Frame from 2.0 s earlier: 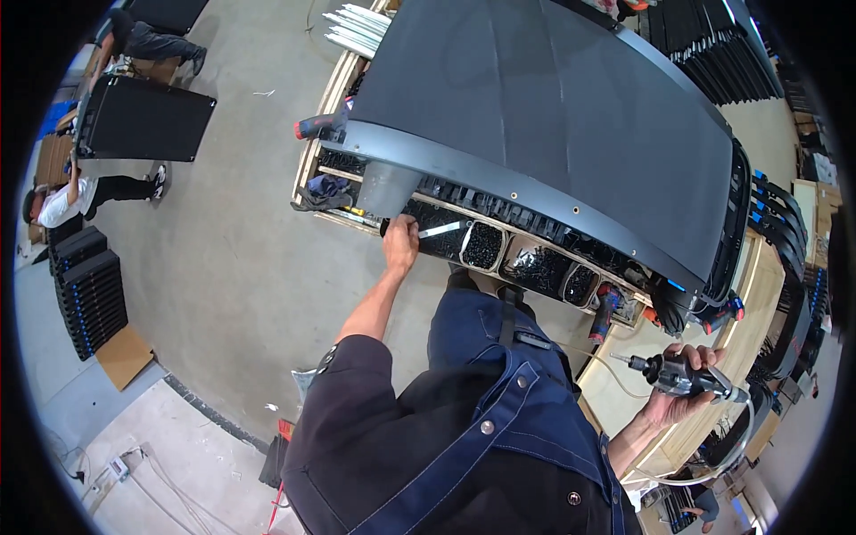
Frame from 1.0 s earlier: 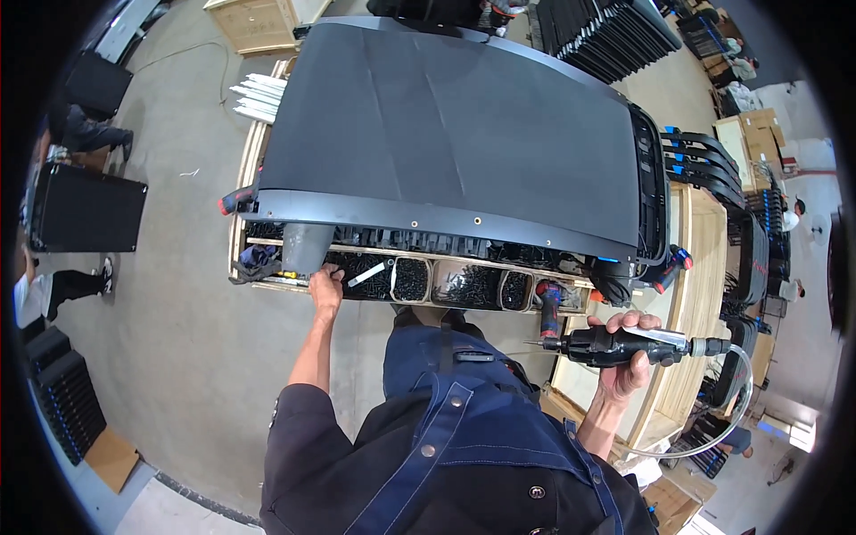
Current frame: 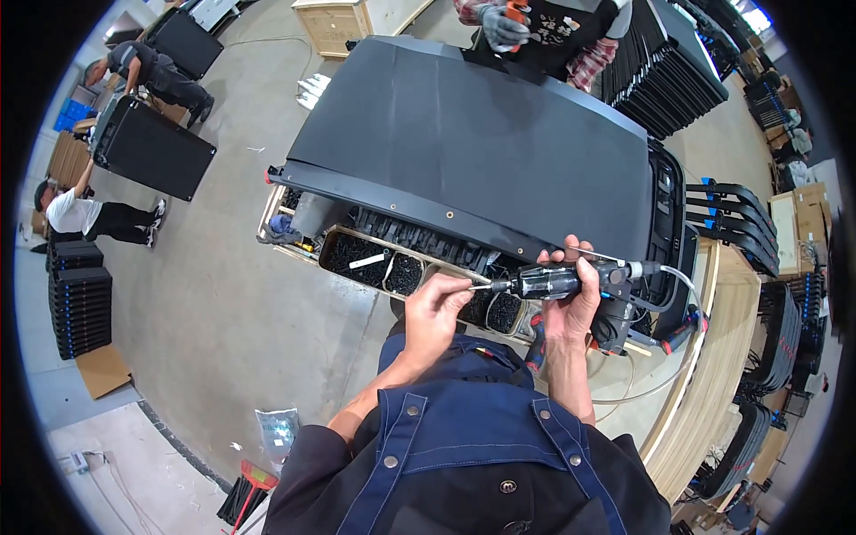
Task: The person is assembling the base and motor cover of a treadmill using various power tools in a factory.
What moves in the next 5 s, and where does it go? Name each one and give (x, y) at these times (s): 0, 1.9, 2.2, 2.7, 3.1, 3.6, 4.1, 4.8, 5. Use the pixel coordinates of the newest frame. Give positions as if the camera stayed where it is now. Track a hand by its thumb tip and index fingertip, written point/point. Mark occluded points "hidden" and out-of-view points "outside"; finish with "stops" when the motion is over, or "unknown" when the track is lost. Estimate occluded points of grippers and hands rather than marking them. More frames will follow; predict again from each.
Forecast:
black pneumatic screwdriver: (562, 281) (446, 178) (478, 166) (440, 153) (477, 176) (449, 166) (464, 168) (471, 186) (471, 186)
left hand: (468, 293)/(465, 283) (372, 202)/(395, 202) (373, 201)/(396, 201) (374, 202)/(393, 203) (372, 200)/(394, 200) (372, 200)/(394, 205) (369, 201)/(393, 207) (397, 268)/(394, 257) (390, 259)/(384, 253)
right hand: (582, 262)/(583, 243) (433, 204)/(433, 175) (458, 187)/(469, 157) (428, 195)/(425, 167) (455, 189)/(465, 158) (433, 185)/(438, 160) (443, 188)/(454, 155) (413, 288)/(416, 281) (417, 297)/(418, 289)

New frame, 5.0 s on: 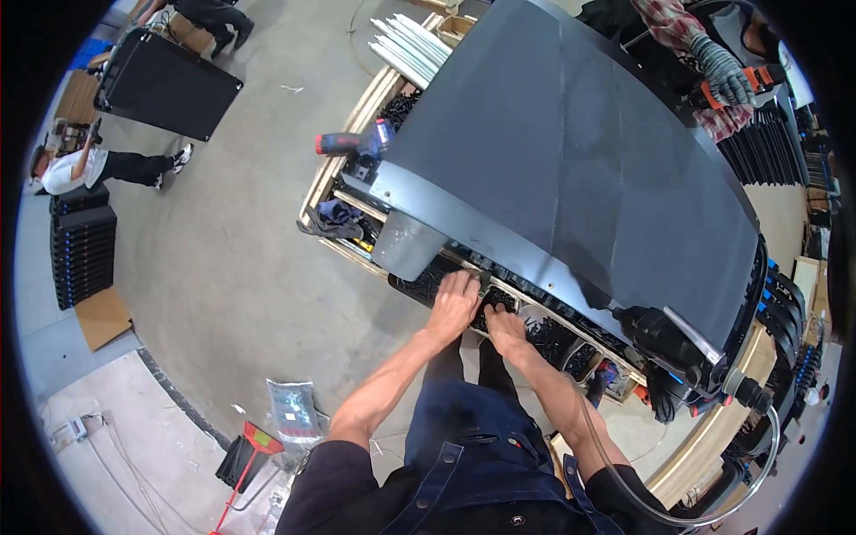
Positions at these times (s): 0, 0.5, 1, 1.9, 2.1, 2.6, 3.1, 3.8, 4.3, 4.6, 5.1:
black pneumatic screwdriver: (675, 348) (675, 348) (675, 348) (675, 348) (675, 348) (675, 348) (669, 349) (679, 328) (679, 328) (671, 342) (681, 366)
flat silver wrench: (447, 287) (456, 298) (468, 311) (559, 424) (547, 410) (521, 379) (547, 337) (550, 334) (581, 338) (561, 341) (433, 290)
left hand: (480, 293)/(474, 284) (472, 262)/(462, 250) (462, 317)/(461, 309) (579, 412)/(577, 399) (583, 412)/(590, 404) (561, 334)/(555, 338) (590, 284)/(587, 289) (591, 285)/(588, 277) (568, 265)/(574, 261) (569, 276)/(571, 281) (496, 270)/(490, 272)
right hand: (489, 322)/(491, 313) (491, 315)/(490, 309) (529, 333)/(521, 324) (591, 416)/(600, 413) (592, 410)/(600, 405) (612, 368)/(628, 345) (624, 376)/(654, 279) (644, 327)/(671, 300) (646, 334)/(677, 280) (638, 329)/(676, 284) (630, 331)/(659, 313)

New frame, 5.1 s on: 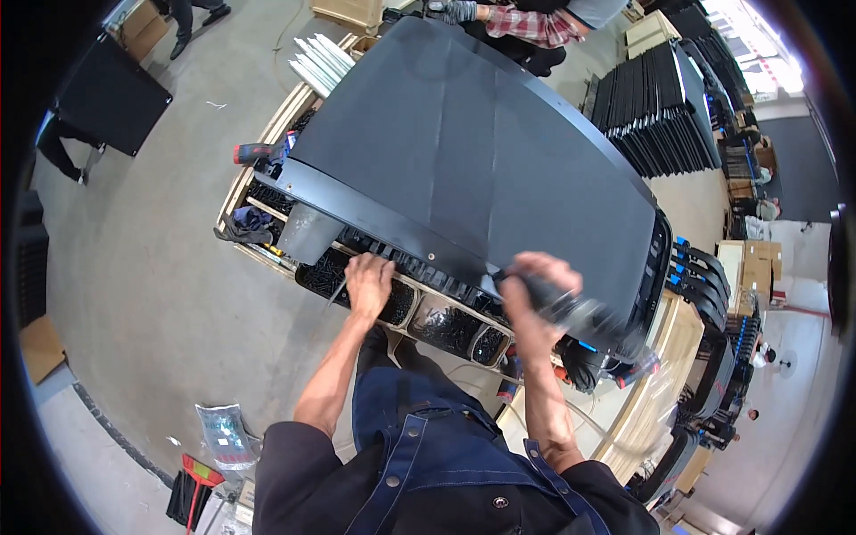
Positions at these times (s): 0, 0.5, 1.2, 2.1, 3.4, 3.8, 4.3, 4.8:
black pneumatic screwdriver: (559, 304) (586, 399) (607, 407) (591, 384) stops
orange pneumatic screwdriver: hidden hidden (560, 374) (560, 374) (598, 431) (634, 488) (622, 462) (634, 426)
left hand: (395, 264)/(391, 267) (458, 260)/(466, 266) (402, 362)/(403, 369) (435, 341)/(427, 343) (424, 322)/(428, 308) (435, 314)/(436, 311) (438, 310)/(445, 310) (450, 316)/(454, 314)
right hand: (506, 284)/(530, 264) (592, 389)/(594, 381) (594, 399)/(600, 400) (553, 398)/(563, 392) (608, 438)/(601, 428) (638, 496)/(649, 476) (614, 463)/(637, 438) (620, 426)/(637, 394)

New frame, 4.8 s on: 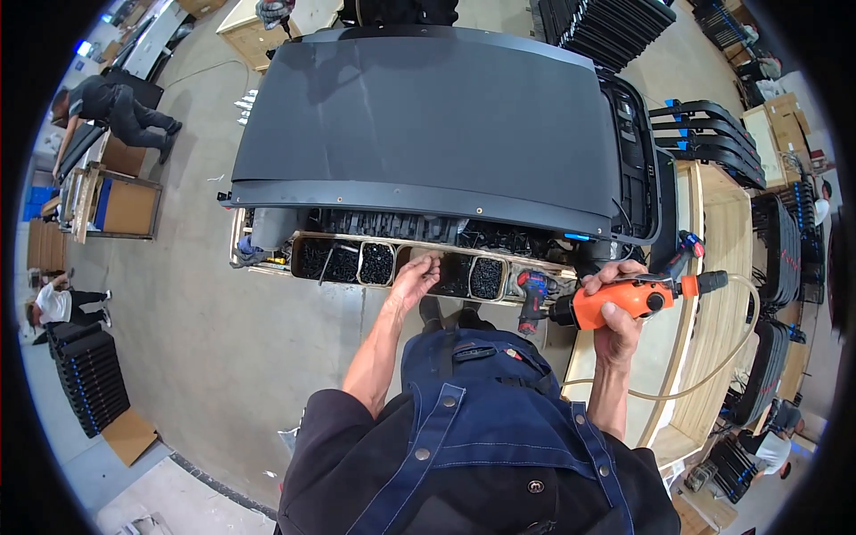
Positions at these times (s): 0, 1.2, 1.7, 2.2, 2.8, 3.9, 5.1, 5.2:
orange pneumatic screwdriver: (623, 301) (693, 280) (675, 240) (670, 234) (646, 226) (634, 255) (508, 182) (514, 175)
left hand: (432, 258)/(438, 255) (592, 259)/(591, 267) (593, 239)/(600, 253) (592, 265)/(598, 271) (566, 280)/(569, 281) (523, 260)/(525, 256) (470, 248)/(488, 258) (467, 246)/(485, 258)
right hand: (610, 309)/(627, 262) (679, 275)/(692, 259) (637, 238)/(656, 215) (633, 231)/(653, 212) (611, 227)/(625, 207) (628, 246)/(638, 224) (480, 194)/(492, 163) (485, 186)/(503, 159)

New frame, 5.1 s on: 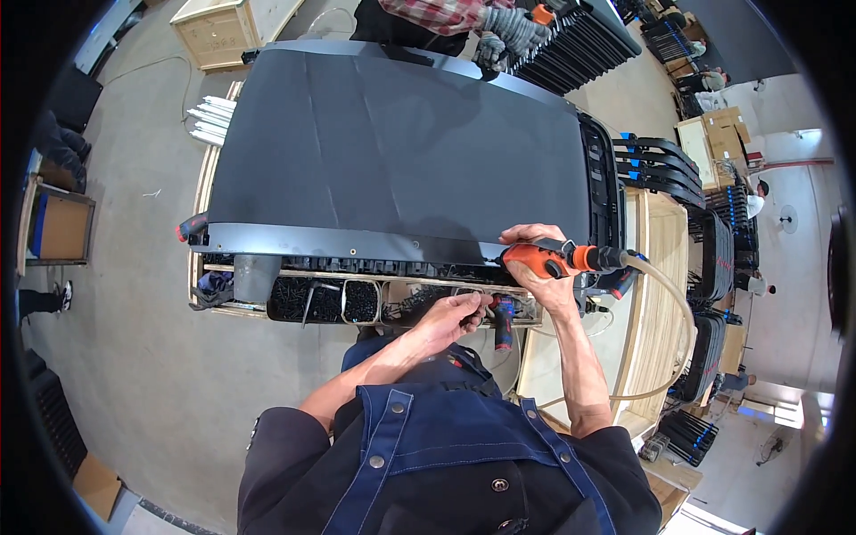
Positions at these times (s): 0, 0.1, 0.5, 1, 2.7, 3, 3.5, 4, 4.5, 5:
orange pneumatic screwdriver: (548, 259) (553, 253) (554, 268) (537, 249) (346, 238) (353, 224) (363, 213) (405, 218) (381, 220) (254, 211)
left hand: (475, 294)/(488, 301) (474, 294)/(487, 302) (466, 287)/(475, 304) (471, 279)/(478, 297) (360, 256)/(367, 262) (366, 286)/(379, 282) (340, 280)/(355, 277) (330, 289)/(339, 278) (301, 293)/(307, 284) (250, 271)/(259, 267)
right hand: (508, 259)/(524, 234) (513, 253)/(533, 230) (516, 263)/(538, 238) (499, 256)/(508, 231) (328, 252)/(318, 220) (323, 256)/(315, 226) (333, 243)/(322, 205) (395, 215)/(397, 173) (364, 215)/(374, 178) (236, 211)/(252, 166)

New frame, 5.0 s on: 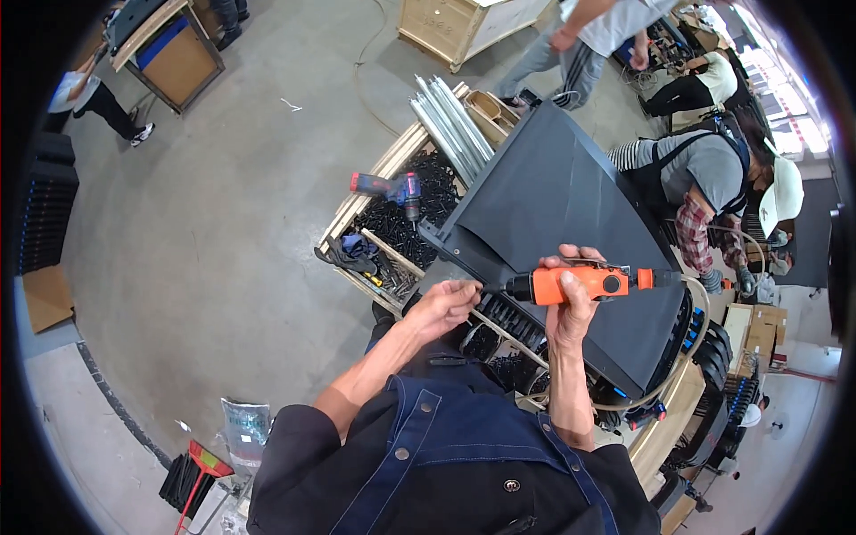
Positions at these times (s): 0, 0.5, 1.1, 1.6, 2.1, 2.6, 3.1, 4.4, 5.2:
orange pneumatic screwdriver: (575, 284) (496, 209) (499, 191) (496, 203) (585, 395) (589, 455) (606, 419) (582, 410) (582, 410)
silver metal roller with black end: hidden hidden hidden hidden hidden hidden (630, 459) (630, 459) (588, 448)
left hand: (474, 290)/(481, 290) (429, 228)/(443, 239) (530, 182)/(513, 172) (529, 206)/(506, 191) (496, 345)/(492, 355) (482, 356)/(478, 356) (458, 377)/(453, 375) (603, 439)/(592, 438) (601, 457)/(591, 457)
right hand: (567, 275)/(584, 249) (456, 231)/(460, 196) (458, 225)/(462, 187) (457, 232)/(466, 201) (577, 385)/(589, 383) (592, 446)/(593, 451) (601, 415)/(605, 417) (628, 466)/(624, 461) (592, 452)/(587, 448)

